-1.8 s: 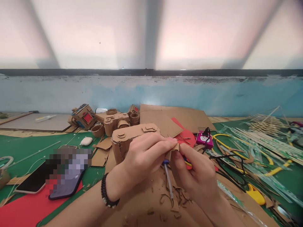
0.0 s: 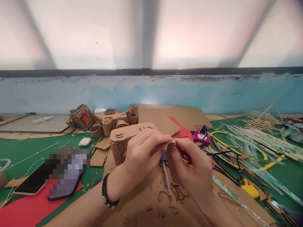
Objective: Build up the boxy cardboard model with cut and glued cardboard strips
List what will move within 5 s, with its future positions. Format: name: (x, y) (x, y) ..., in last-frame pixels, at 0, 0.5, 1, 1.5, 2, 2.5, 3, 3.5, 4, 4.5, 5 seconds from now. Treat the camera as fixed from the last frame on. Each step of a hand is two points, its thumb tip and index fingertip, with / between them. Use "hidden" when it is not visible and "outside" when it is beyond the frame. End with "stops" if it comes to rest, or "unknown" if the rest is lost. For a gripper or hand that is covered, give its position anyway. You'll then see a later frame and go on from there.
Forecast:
brown cardboard strip: (171, 161) (172, 163) (163, 155) (156, 156) (153, 152) (139, 141) (134, 134) (133, 134) (134, 135) (136, 135) (138, 134)
scissors with red and yellow handles: (183, 158) (183, 158) (177, 150) (175, 148) (175, 145) (182, 126) (175, 130) (174, 134) (173, 135) stops
left hand: (165, 139)/(174, 143) (167, 141)/(173, 142) (161, 126)/(163, 126) (161, 125)/(156, 125) (157, 123)/(152, 124) (148, 114)/(144, 115) (141, 109)/(137, 110) (146, 109)/(138, 114) (148, 109)/(138, 118) (145, 112)/(139, 114) (146, 115)/(141, 118)
right hand: (171, 144)/(167, 146) (172, 146)/(168, 149) (178, 144)/(182, 150) (177, 148)/(178, 147) (179, 145)/(180, 150) (181, 128)/(182, 129) (173, 137)/(182, 130) (171, 142)/(174, 133) (176, 141)/(174, 135) (177, 141)/(174, 137) (171, 142)/(172, 137)

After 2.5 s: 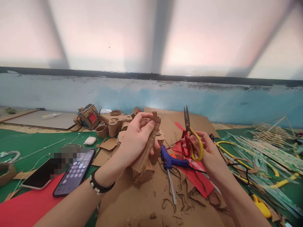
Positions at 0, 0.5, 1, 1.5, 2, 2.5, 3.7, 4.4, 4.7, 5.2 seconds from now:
brown cardboard strip: (147, 145) (143, 138) (143, 138) (144, 139) (145, 139) (148, 138) (150, 141) stops
scissors with red and yellow handles: (189, 134) (182, 136) (181, 141) (180, 142) (180, 142) (180, 143) (181, 145) stops
left hand: (158, 119)/(154, 119) (151, 113)/(147, 114) (158, 114)/(148, 118) (160, 115)/(149, 122) (156, 117)/(149, 119) (157, 120)/(151, 123) (158, 121)/(151, 126) stops
right hand: (189, 135)/(189, 136) (180, 144)/(189, 137) (178, 149)/(181, 140) (183, 148)/(181, 142) (184, 149)/(181, 144) (178, 149)/(179, 144) (179, 150)/(181, 149) (179, 150)/(182, 149) (177, 152)/(183, 151) (176, 150)/(179, 150)

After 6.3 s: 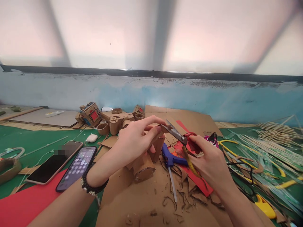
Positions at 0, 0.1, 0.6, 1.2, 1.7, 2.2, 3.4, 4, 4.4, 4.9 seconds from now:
left hand: (164, 126)/(167, 128) (164, 126)/(167, 128) (163, 126)/(167, 128) (163, 126)/(167, 128) (163, 125)/(166, 127) (163, 126)/(167, 128) (165, 130)/(165, 132) (165, 130)/(166, 132) (165, 131)/(166, 133) (164, 131)/(165, 134)
right hand: (179, 145)/(183, 142) (178, 145)/(182, 143) (178, 146)/(183, 144) (178, 145)/(183, 143) (178, 145)/(182, 142) (177, 146)/(182, 143) (173, 151)/(181, 144) (173, 148)/(180, 144) (172, 148)/(180, 145) (176, 150)/(180, 146)

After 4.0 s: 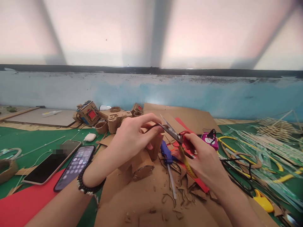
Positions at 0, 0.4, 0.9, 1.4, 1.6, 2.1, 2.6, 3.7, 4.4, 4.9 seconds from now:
brown cardboard strip: (148, 139) (148, 139) (147, 140) (146, 148) (146, 153) (147, 174) (153, 169) (162, 176) (169, 166) (152, 139)
scissors with red and yellow handles: (180, 139) (179, 139) (181, 140) (192, 135) (193, 133) (196, 144) (193, 146) (195, 161) (218, 150) (188, 142)
left hand: (163, 127)/(164, 129) (163, 128)/(164, 130) (162, 129)/(163, 132) (161, 128)/(157, 124) (165, 134)/(163, 136) (175, 147)/(173, 155) (170, 140)/(171, 144) (177, 143)/(178, 145) (188, 137)/(187, 143) (160, 111)/(167, 123)
right hand: (171, 145)/(179, 142) (171, 146)/(178, 142) (174, 147)/(179, 144) (179, 139)/(184, 146) (180, 142)/(177, 138) (173, 144)/(177, 147) (171, 145)/(172, 142) (181, 146)/(178, 143) (190, 138)/(188, 141) (171, 141)/(173, 144)

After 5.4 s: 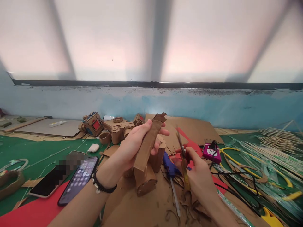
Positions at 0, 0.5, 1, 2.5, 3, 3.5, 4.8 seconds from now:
brown cardboard strip: (148, 146) (153, 131) (152, 133) (159, 136) (160, 137) (159, 136) (151, 131)
scissors with red and yellow handles: (184, 156) (183, 156) (175, 160) (178, 160) (178, 159) (177, 158) (184, 157)
left hand: (155, 118)/(166, 129) (165, 132)/(158, 123) (160, 134)/(164, 122) (166, 138)/(170, 130) (167, 138)/(171, 131) (167, 137)/(171, 130) (157, 132)/(161, 120)
right hand: (171, 154)/(177, 158) (168, 158)/(171, 159) (170, 163)/(168, 173) (170, 161)/(173, 175) (167, 161)/(181, 177) (167, 161)/(180, 177) (187, 149)/(188, 146)

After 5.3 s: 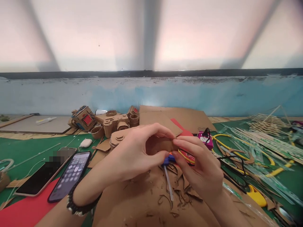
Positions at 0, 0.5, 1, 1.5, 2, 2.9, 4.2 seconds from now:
brown cardboard strip: (159, 146) (157, 151) (157, 154) (158, 154) (155, 151) (159, 151) (141, 159)
left hand: (168, 152)/(174, 142) (168, 152)/(175, 145) (166, 158)/(174, 149) (169, 157)/(176, 138) (164, 154)/(171, 137) (173, 149)/(178, 151) (151, 113)/(160, 123)
right hand: (175, 149)/(172, 142) (172, 157)/(169, 149) (171, 162)/(167, 154) (173, 158)/(168, 153) (168, 155)/(163, 151) (179, 149)/(175, 149) (162, 108)/(155, 107)

